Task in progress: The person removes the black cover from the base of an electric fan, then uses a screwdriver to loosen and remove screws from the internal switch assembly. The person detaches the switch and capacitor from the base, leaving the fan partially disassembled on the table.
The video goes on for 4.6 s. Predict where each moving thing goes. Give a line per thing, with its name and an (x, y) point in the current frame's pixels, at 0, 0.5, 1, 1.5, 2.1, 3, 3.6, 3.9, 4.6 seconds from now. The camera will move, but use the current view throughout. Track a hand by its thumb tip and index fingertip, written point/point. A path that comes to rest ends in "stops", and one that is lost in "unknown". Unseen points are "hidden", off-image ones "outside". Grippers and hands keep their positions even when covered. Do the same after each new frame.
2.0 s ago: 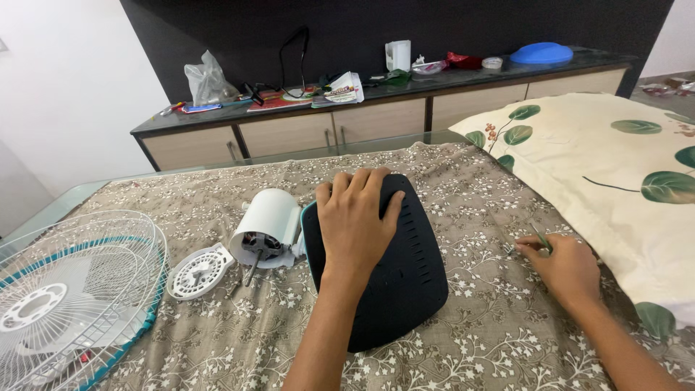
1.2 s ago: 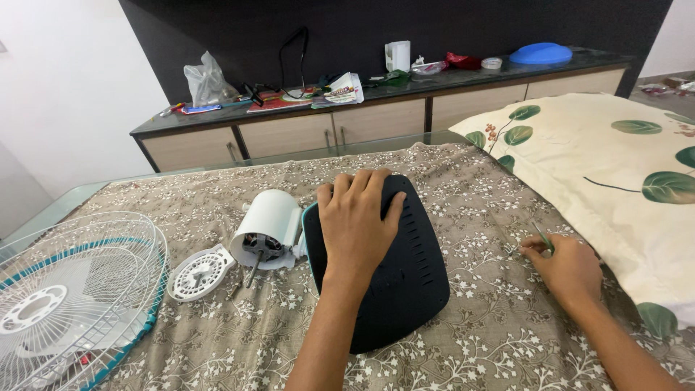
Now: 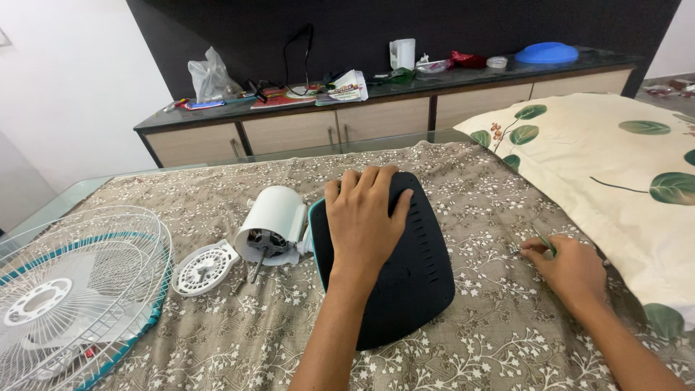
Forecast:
teal fan base with attached motor: (313, 230) (312, 231) (321, 222) (316, 231) (310, 241) (312, 236) (315, 239) (314, 241) (305, 242)
green-handled screwdriver: (548, 245) (547, 240) (484, 283) hidden hidden hidden hidden hidden hidden
left hand: (408, 191)/(391, 170) (407, 191)/(390, 169) (394, 187)/(387, 176) (343, 230)/(320, 203) (319, 277)/(319, 281) (316, 276)/(316, 272) (319, 282)/(317, 279) (320, 279)/(325, 295) (376, 309)/(297, 264)
right hand: (525, 255)/(529, 251) (524, 247)/(534, 238) (473, 287)/(472, 278) (458, 265)/(460, 258) (447, 276)/(450, 263) (446, 296)/(446, 273) (444, 289)/(449, 267) (439, 291)/(450, 270) (428, 294)/(448, 269)

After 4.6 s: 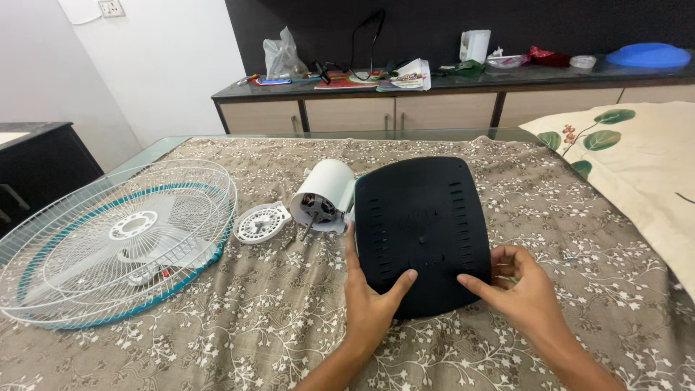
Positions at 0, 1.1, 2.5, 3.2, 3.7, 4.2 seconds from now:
black base cover: (422, 238) (431, 235) (561, 182) (587, 178) (563, 199) (553, 219)
teal fan base with attached motor: (356, 206) (361, 209) (419, 235) stops
left hand: (413, 274)/(347, 222) (416, 274)/(350, 221) (395, 261)/(349, 224) (393, 259)/(348, 223) (395, 261)/(352, 224) (397, 263)/(352, 225)
right hand: (466, 277)/(491, 258) (480, 266)/(500, 258) (613, 229)/(613, 219) (623, 231)/(642, 219) (616, 240)/(603, 227) (595, 253)/(581, 231)

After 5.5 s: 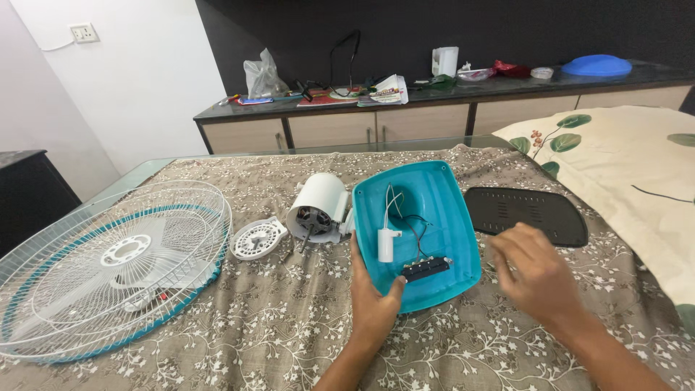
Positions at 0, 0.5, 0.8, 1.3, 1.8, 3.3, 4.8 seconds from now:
teal fan base with attached motor: (416, 235) (410, 226) (413, 227) (413, 223) stops
green-handled screwdriver: hidden (510, 280) (506, 256) (475, 258) (463, 258) (463, 260) (464, 248)
left hand: (401, 279)/(351, 230) (401, 271)/(344, 228) (402, 269)/(381, 242) (410, 264)/(396, 261) (407, 260)/(394, 253) stops
right hand: (498, 257)/(494, 242) (510, 287)/(521, 279) (495, 254)/(504, 247) (471, 260)/(470, 245) (463, 264)/(458, 255) (464, 266)/(464, 260) (469, 251)/(461, 245)

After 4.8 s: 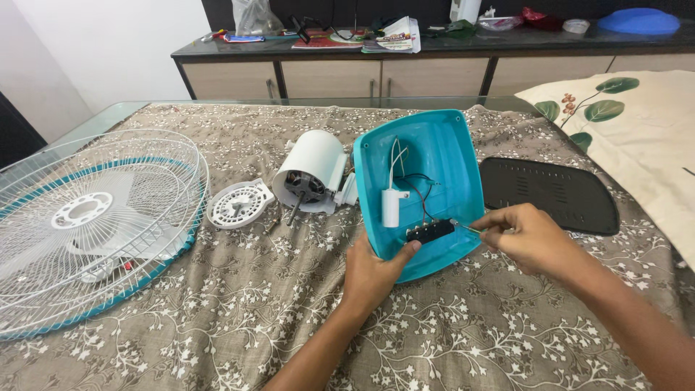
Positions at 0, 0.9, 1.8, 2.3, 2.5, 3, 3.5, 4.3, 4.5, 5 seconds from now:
green-handled screwdriver: (480, 231) (481, 232) (496, 238) (498, 238) (496, 238) (488, 235) (493, 234) (497, 235) (499, 236) (493, 237)
right hand: (486, 236)/(475, 227) (488, 243)/(474, 228) (485, 243)/(480, 227) (486, 242)/(481, 224) (485, 243)/(484, 228) (484, 236)/(480, 233) (486, 242)/(479, 228) (486, 238)/(488, 228) (489, 240)/(492, 229) (479, 244)/(485, 223)

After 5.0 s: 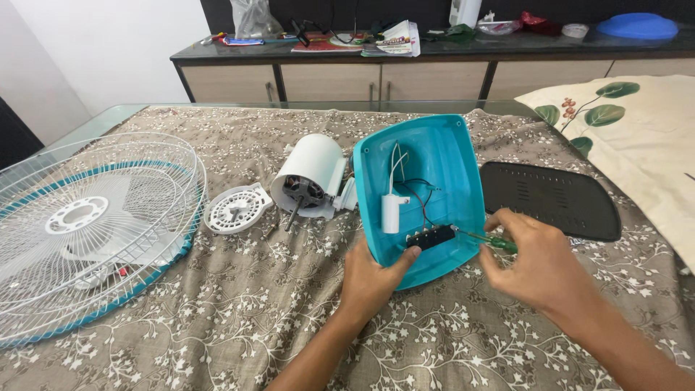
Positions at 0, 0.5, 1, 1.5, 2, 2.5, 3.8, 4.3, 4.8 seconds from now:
right hand: (480, 248)/(486, 227) (484, 239)/(500, 235) (488, 250)/(496, 239) (489, 234)/(504, 237) (484, 245)/(503, 239) (487, 252)/(499, 238) (485, 245)/(499, 234) (477, 238)/(502, 219) (484, 244)/(501, 238)

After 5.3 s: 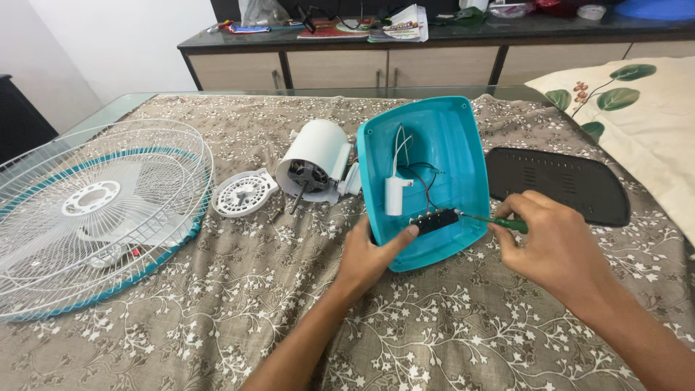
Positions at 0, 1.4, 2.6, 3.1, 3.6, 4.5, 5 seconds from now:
left hand: (412, 232)/(396, 222) (376, 203)/(365, 183) (411, 237)/(396, 221) stops

